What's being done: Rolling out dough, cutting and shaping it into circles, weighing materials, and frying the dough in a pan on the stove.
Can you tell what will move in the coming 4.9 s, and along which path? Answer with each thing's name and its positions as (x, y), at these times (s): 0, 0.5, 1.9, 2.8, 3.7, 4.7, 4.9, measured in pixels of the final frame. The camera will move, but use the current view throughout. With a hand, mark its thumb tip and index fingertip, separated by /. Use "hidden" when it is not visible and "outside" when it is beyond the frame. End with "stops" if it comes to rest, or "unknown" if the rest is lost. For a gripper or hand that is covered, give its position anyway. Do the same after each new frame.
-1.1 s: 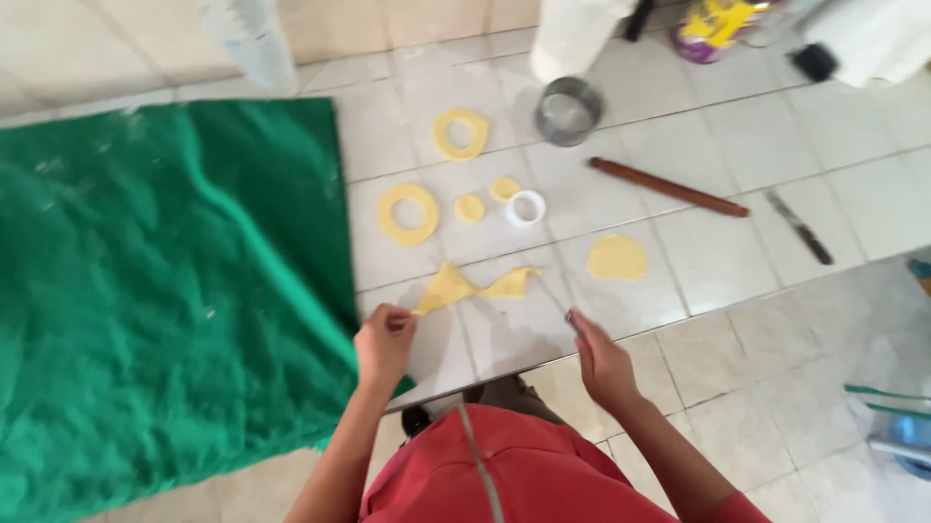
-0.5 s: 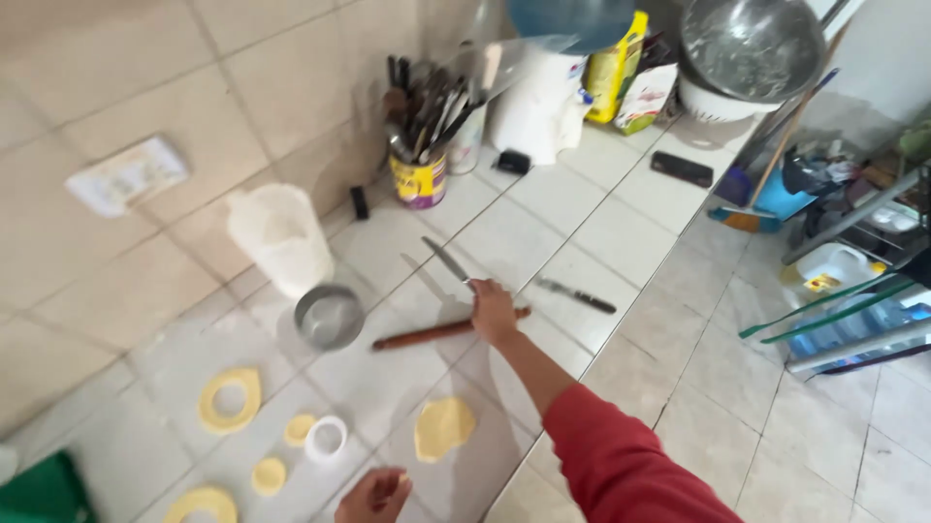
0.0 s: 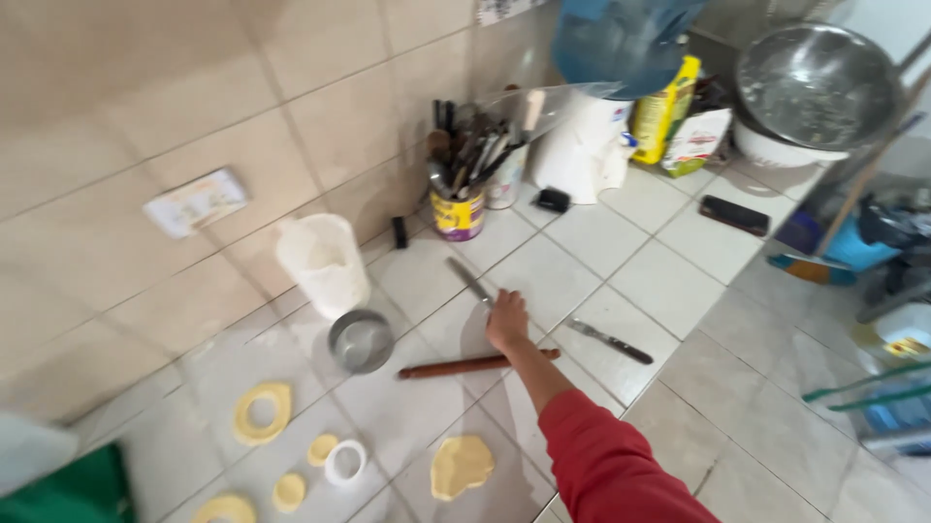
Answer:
silver table knife: (479, 289) outside hidden hidden hidden hidden hidden
right hand: (488, 315)/(496, 293) outside unknown

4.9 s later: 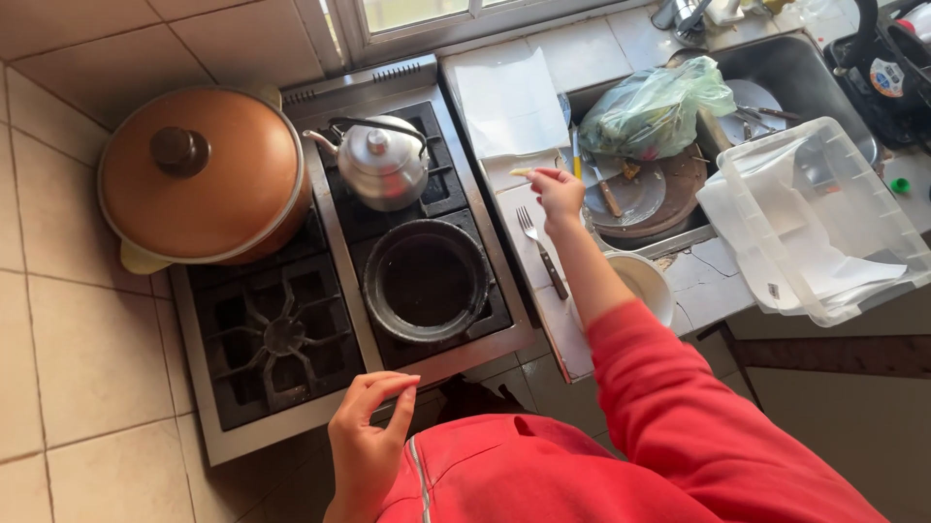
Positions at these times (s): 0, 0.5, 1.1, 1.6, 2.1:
small strip of dough: (522, 173) (533, 139) (515, 156) (578, 93) (578, 93)
left hand: (411, 389)/(412, 379) (408, 381)/(406, 371) (430, 369)/(426, 357) (461, 358)/(459, 344) (618, 402)/(627, 385)
right hand: (527, 175)/(532, 173) (537, 140)/(543, 140) (521, 157)/(521, 156) (585, 172)/(580, 182) (741, 360)/(704, 382)

